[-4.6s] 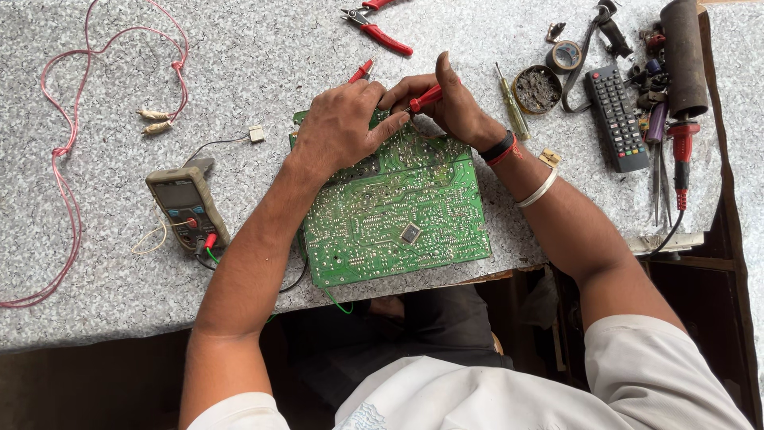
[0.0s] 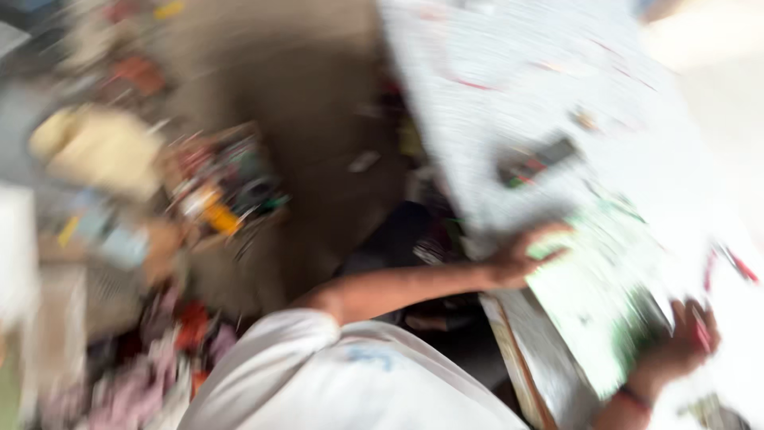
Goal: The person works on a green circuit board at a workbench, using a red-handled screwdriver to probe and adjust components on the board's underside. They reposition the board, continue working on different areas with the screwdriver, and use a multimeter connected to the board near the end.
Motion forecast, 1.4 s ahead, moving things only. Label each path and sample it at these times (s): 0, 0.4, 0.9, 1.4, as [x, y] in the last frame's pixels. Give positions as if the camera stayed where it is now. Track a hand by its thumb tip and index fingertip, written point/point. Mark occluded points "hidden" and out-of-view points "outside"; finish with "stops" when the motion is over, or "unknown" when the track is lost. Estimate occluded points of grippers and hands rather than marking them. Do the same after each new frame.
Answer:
green circuit board: [597, 284] [595, 292] [601, 303] [596, 294]
red-handled screwdriver: [701, 331] [672, 343] [649, 366] [614, 333]
left hand: [577, 247]/[584, 224] [539, 250]/[554, 235] [548, 282]/[562, 256] [552, 279]/[568, 240]
right hand: [727, 337]/[717, 295] [694, 333]/[667, 302] [646, 337]/[644, 322] [601, 313]/[625, 299]

